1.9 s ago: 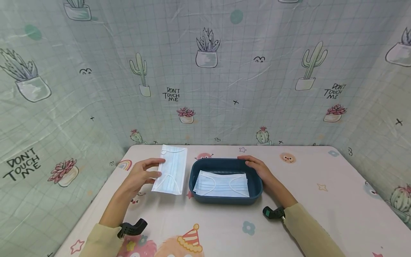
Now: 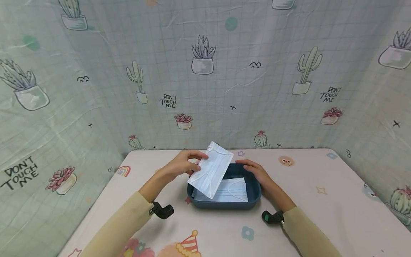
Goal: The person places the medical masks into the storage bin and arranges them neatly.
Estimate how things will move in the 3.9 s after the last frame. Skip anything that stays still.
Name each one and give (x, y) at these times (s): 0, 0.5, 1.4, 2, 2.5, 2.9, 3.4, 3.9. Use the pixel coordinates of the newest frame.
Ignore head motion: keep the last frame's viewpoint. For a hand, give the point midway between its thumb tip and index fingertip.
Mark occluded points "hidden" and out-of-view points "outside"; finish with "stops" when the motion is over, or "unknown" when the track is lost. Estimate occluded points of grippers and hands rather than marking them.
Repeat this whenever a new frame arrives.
light blue medical mask: (211, 170) (217, 174) (220, 183) (221, 187) stops
left hand: (203, 164) (210, 166) (216, 175) (219, 179) (222, 179) (220, 179) (216, 180) (217, 181)

